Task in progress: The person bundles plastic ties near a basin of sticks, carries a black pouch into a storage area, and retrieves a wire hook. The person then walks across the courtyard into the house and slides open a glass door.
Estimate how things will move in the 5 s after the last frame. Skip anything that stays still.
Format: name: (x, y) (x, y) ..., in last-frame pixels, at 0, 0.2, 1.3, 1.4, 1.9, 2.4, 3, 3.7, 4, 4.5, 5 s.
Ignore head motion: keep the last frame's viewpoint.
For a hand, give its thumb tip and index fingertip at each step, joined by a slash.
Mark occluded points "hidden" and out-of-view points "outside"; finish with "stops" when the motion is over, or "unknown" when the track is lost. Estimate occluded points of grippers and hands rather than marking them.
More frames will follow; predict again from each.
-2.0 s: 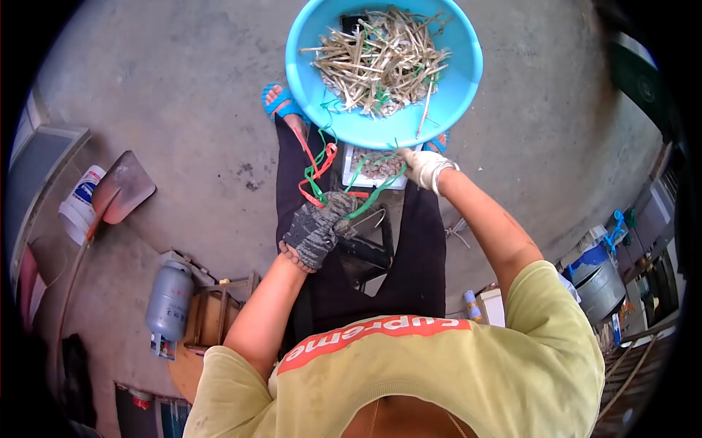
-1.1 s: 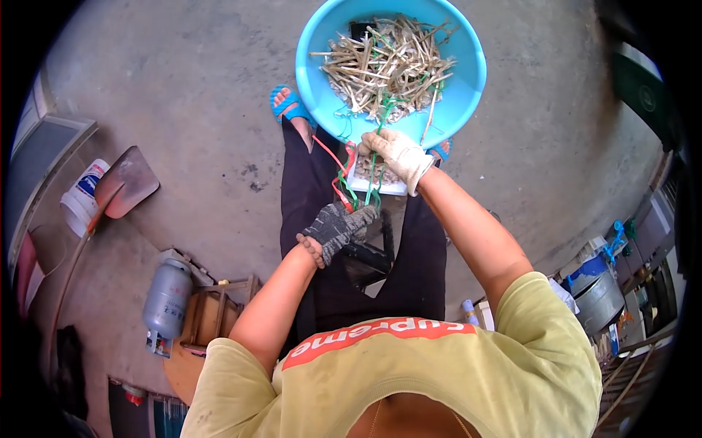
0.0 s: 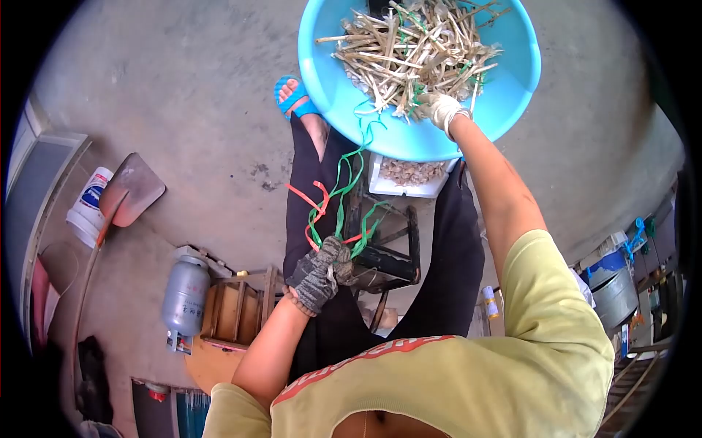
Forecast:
bundle of green and red plastic ties: (338, 219) (343, 219) (423, 283) (420, 281) (413, 291) (397, 287) (397, 280) (392, 288) (401, 269) (405, 245) (382, 256)
left hand: (329, 242)/(340, 249) (339, 240)/(351, 247) (419, 263)/(435, 244) (422, 279)/(437, 252) (409, 293)/(417, 267) (382, 292)/(397, 277) (410, 280)/(406, 258) (405, 296)/(404, 294) (398, 292)/(401, 281) (397, 306)/(403, 292) (370, 278)/(375, 258)
right hand: (421, 112)/(418, 105) (463, 110)/(451, 122) (465, 313)/(465, 330) (460, 310)/(454, 316) (478, 307)/(450, 270) (455, 288)/(452, 281) (428, 307)/(435, 281) (410, 305)/(405, 275) (445, 227)/(451, 208) (502, 144)/(492, 128) (419, 271)/(435, 208)

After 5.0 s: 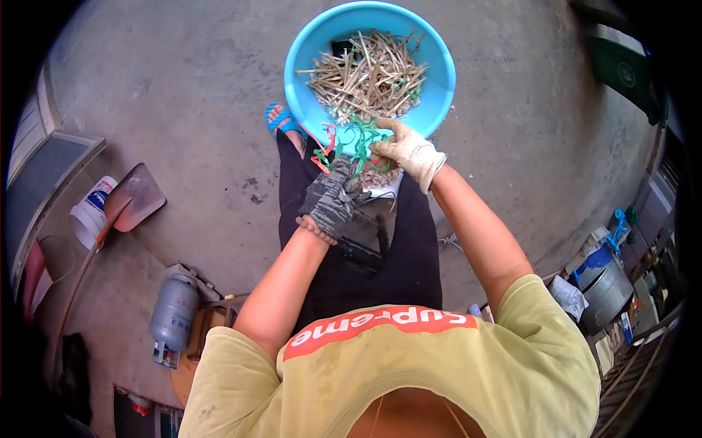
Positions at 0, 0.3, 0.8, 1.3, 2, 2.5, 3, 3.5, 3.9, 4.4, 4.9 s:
bundle of green and red plastic ties: (351, 151) (349, 156) (343, 155) (330, 155) (350, 153) (349, 154) (349, 141) (291, 134) (258, 130) (339, 151) (354, 155)
left hand: (345, 164)/(348, 158) (340, 174)/(341, 167) (319, 158)/(331, 161) (300, 157)/(311, 161) (363, 168)/(359, 167) (333, 135)/(354, 138) (347, 138)/(356, 144) (257, 110)/(275, 115) (231, 126)/(246, 134) (342, 155)/(349, 165) (357, 184)/(354, 170)
right hand: (370, 143)/(378, 129) (431, 103)/(429, 99) (445, 90)/(435, 91) (436, 83)/(438, 96) (357, 178)/(364, 172) (394, 175)/(399, 168) (385, 158)/(390, 152) (441, 145)/(438, 155) (492, 161)/(491, 170) (363, 143)/(368, 135) (369, 190)/(369, 185)

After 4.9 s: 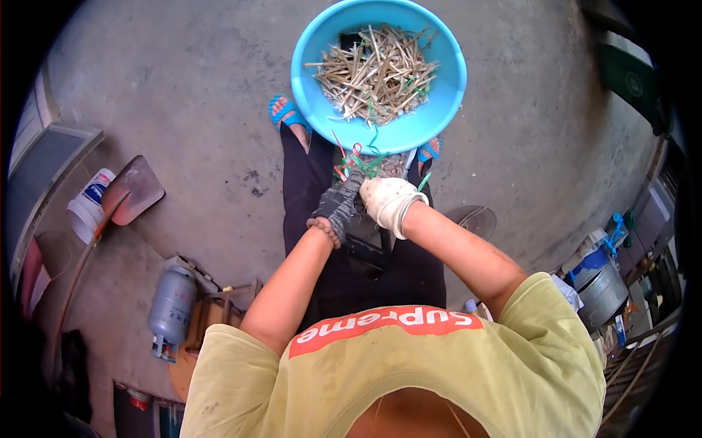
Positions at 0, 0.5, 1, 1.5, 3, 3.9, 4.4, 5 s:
bundle of green and red plastic ties: (360, 164) (372, 182) (352, 187) (370, 186) (348, 186) (386, 178) (395, 187) (414, 210)
left hand: (362, 195)/(359, 179) (354, 182)/(365, 184) (332, 187)/(344, 190) (352, 184)/(359, 190) (335, 193)/(339, 198) (369, 170)/(383, 176) (377, 170)/(403, 172) (397, 198)/(413, 202)
right hand: (374, 202)/(374, 197) (391, 173)/(391, 168) (425, 102)/(425, 94) (416, 141)/(416, 144) (416, 91)/(418, 85) (414, 167)/(410, 163) (402, 220)/(397, 213) (432, 243)/(429, 236)

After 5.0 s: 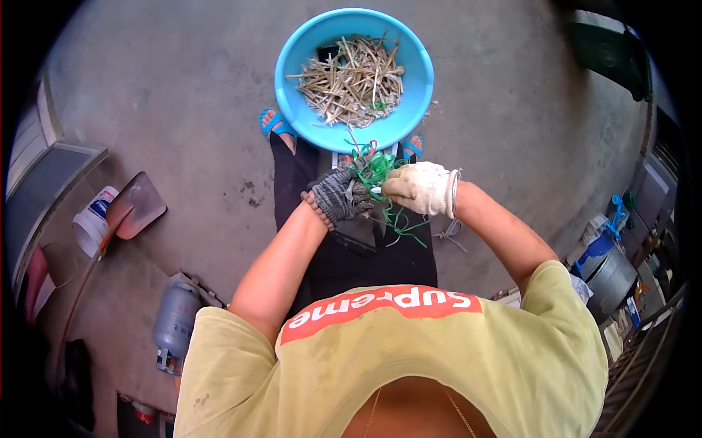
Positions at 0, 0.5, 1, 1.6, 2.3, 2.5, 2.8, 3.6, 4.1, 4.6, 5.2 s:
bundle of green and red plastic ties: (375, 173) (353, 157) (344, 157) (422, 125) (428, 184) (422, 206) (409, 219) (321, 272) (270, 252) (287, 360) (166, 281)
left hand: (359, 166)/(375, 168) (323, 136)/(337, 135) (312, 138)/(318, 140) (391, 150)/(405, 128) (439, 234)/(443, 202) (406, 244)/(438, 221) (407, 212)/(394, 169) (331, 193)/(324, 178) (274, 255)/(284, 226) (284, 418)/(291, 391) (136, 280)/(152, 251)
right hand: (395, 198)/(392, 193) (397, 230)/(388, 219) (425, 202)/(420, 213) (563, 209)/(536, 246) (533, 262)/(493, 267) (539, 270)/(501, 273) (635, 207)/(598, 222) unknown

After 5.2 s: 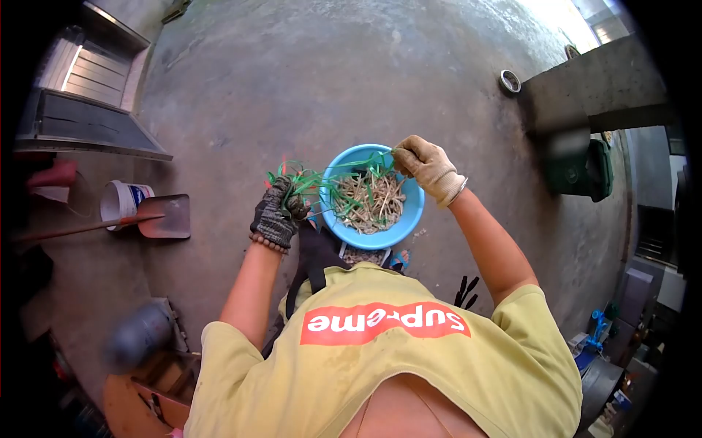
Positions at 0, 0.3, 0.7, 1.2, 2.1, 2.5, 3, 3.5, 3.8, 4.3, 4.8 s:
bundle of green and red plastic ties: (305, 183) (293, 190) (347, 173) (366, 182) (352, 194) (356, 188) (357, 191) (311, 176) (346, 202) (368, 215) (399, 185)
left hand: (283, 180)/(296, 178) (280, 181)/(284, 185) (351, 175)/(350, 178) (374, 204)/(376, 196) (349, 190)/(356, 194) (367, 199)/(377, 195) (377, 201)/(380, 193) (314, 194)/(307, 197) (353, 218)/(346, 219) (357, 223)/(355, 221) (344, 210)/(342, 204)
right hand: (397, 154)/(395, 154) (404, 149)/(402, 159) (381, 170)/(380, 180) (389, 196)/(385, 198) (421, 164)/(413, 154) (374, 215)/(372, 173) (376, 222)/(368, 174) (439, 209)/(432, 184) (362, 209)/(336, 172) (370, 202)/(359, 193) (410, 178)/(401, 179)

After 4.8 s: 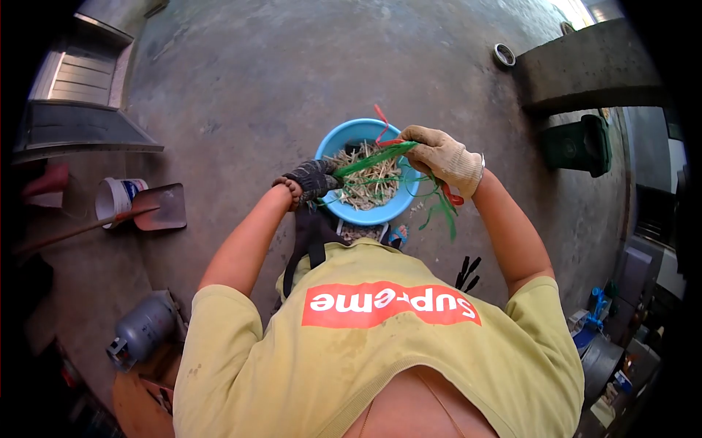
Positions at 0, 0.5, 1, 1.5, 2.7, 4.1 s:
bundle of green and red plastic ties: (395, 155) (443, 142) (422, 162) (397, 182) (367, 202) (334, 221)
left hand: (339, 185)/(337, 179) (321, 173)/(322, 166) (322, 146)/(325, 133) (384, 187)/(385, 173) (342, 221)/(345, 218) (317, 230)/(320, 233)
right hand: (406, 147)/(396, 149) (448, 128)/(439, 129) (422, 153)/(413, 153) (397, 180)/(392, 171) (391, 192)/(394, 198) (367, 156)/(367, 152)

